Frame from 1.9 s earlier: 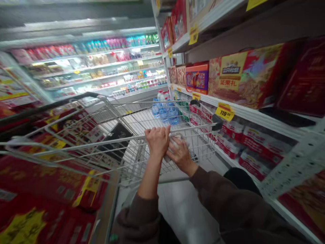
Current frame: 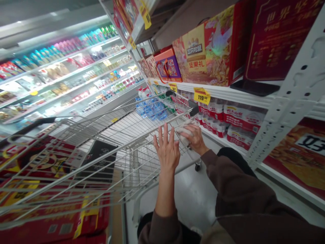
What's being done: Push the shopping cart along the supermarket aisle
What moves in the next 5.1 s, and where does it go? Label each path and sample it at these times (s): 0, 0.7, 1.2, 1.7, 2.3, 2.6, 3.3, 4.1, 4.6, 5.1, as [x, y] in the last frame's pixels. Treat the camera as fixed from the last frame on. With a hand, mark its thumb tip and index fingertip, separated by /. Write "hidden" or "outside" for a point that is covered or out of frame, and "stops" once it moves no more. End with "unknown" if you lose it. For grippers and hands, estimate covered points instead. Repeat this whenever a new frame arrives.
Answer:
white cleaning cloth: [185, 131] [183, 136] [188, 134] [190, 132] [196, 128] [183, 134] [180, 117] [170, 116] [154, 128] [167, 121]
left hand: [178, 140]/[174, 127] [176, 144]/[172, 132] [182, 141]/[181, 134] [190, 135]/[187, 129] [188, 135]/[187, 129] [180, 137]/[179, 130] [162, 140]/[163, 131] [142, 138]/[141, 129] [143, 140]/[141, 129] [129, 143]/[128, 136]
right hand: [185, 136]/[180, 133] [185, 137]/[180, 130] [189, 134]/[186, 128] [189, 134]/[187, 130] [195, 131]/[195, 124] [184, 134]/[183, 126] [180, 122]/[179, 113] [171, 119]/[164, 114] [155, 139]/[143, 135] [169, 125]/[161, 119]

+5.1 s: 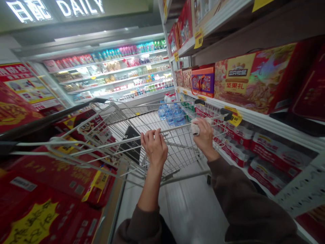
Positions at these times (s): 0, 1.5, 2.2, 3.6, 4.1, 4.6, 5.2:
white cleaning cloth: [197, 127] [189, 129] [216, 130] [210, 133] [194, 141] [208, 141] [196, 146]
left hand: [161, 135]/[161, 129] [168, 136]/[165, 131] [178, 148]/[177, 138] [177, 145]/[175, 136] [186, 147]/[185, 139] [182, 151]/[184, 140] [184, 161]/[185, 148]
right hand: [197, 132]/[192, 124] [192, 133]/[186, 127] [214, 131]/[214, 126] [209, 136]/[209, 128] [189, 145]/[185, 144] [209, 144]/[205, 136] [196, 151]/[188, 149]

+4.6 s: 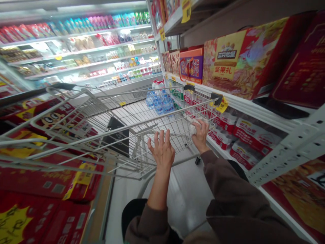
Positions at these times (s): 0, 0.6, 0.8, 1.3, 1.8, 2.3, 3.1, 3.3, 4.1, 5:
white cleaning cloth: [195, 129] [183, 135] [199, 130] [178, 144] [196, 138] [192, 141] [201, 140] [200, 140] [191, 123] [177, 112]
left hand: [168, 141]/[170, 129] [171, 150]/[172, 137] [171, 149]/[171, 137] [170, 151]/[170, 140] [172, 157]/[171, 145] [175, 158]/[176, 146] [177, 159]/[177, 147] [179, 159]/[177, 147] [164, 149]/[163, 141] [123, 135]/[130, 123]
right hand: [196, 132]/[191, 124] [183, 140]/[175, 138] [200, 134]/[193, 128] [176, 147]/[171, 145] [197, 139]/[193, 133] [193, 147]/[185, 142] [201, 143]/[198, 136] [200, 143]/[200, 136] [190, 126]/[191, 119] [178, 117]/[171, 108]

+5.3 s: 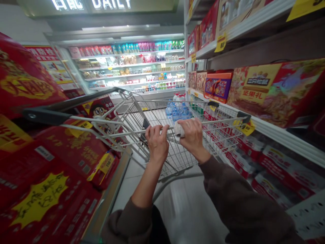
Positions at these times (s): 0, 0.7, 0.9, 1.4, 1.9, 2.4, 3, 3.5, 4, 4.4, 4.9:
white cleaning cloth: [181, 129] [160, 133] [171, 133] [179, 139] [199, 135] [204, 133] [190, 139] [191, 143] [197, 144] [194, 141] [198, 141]
left hand: [162, 134]/[168, 126] [149, 138]/[153, 126] [146, 138]/[153, 128] [168, 144]/[173, 131] [168, 144]/[172, 134] [168, 144]/[172, 134] [172, 146]/[178, 134] [177, 148]/[180, 138] [178, 152]/[182, 142] [179, 153]/[182, 144] [181, 152]/[183, 144]
right hand: [183, 132]/[178, 122] [159, 138]/[150, 129] [175, 138]/[166, 130] [179, 141]/[174, 133] [198, 135]/[197, 129] [205, 134]/[202, 127] [191, 144]/[186, 137] [192, 149]/[188, 138] [198, 147]/[196, 138] [196, 145]/[191, 136] [200, 147]/[193, 137]

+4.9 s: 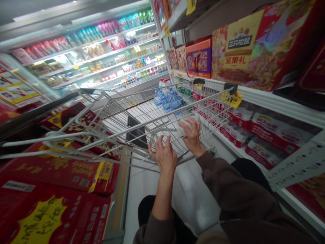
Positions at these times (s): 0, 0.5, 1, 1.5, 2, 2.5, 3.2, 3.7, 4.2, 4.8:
white cleaning cloth: [185, 129] [189, 127] [193, 130] [198, 132] [195, 133] [196, 135] [184, 145] [179, 141] [173, 139] [169, 139]
left hand: [169, 145]/[170, 136] [170, 146]/[171, 137] [172, 148]/[172, 139] [174, 149]/[175, 141] [174, 150]/[174, 143] [171, 152]/[171, 143] [172, 153]/[171, 144] [162, 157]/[162, 148] [154, 149]/[154, 136] [144, 152]/[141, 138]
right hand: [189, 134]/[179, 126] [191, 132]/[183, 124] [197, 133]/[189, 125] [198, 134]/[194, 126] [196, 140]/[190, 130] [197, 139]/[193, 130] [186, 147]/[180, 139] [182, 146]/[176, 138] [175, 144]/[164, 139] [171, 146]/[160, 142]

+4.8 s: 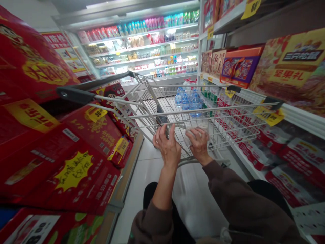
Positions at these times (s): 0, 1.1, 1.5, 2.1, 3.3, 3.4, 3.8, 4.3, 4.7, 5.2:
white cleaning cloth: [194, 135] [182, 131] [172, 121] [165, 131] [170, 150] [167, 151] [176, 153] [162, 150] [153, 152] [144, 132]
left hand: [172, 138]/[174, 125] [163, 139]/[164, 127] [159, 136]/[158, 123] [153, 134]/[152, 123] [146, 143]/[138, 134] [148, 143]/[144, 134] [145, 146]/[148, 137] [142, 154]/[151, 143] [140, 155]/[154, 145] [121, 141]/[136, 126]
right hand: [194, 142]/[186, 135] [180, 137]/[172, 132] [170, 128]/[161, 121] [167, 139]/[156, 132] [173, 158]/[163, 148] [169, 157]/[160, 148] [179, 159]/[173, 147] [165, 155]/[155, 146] [154, 156]/[145, 146] [141, 141]/[131, 129]

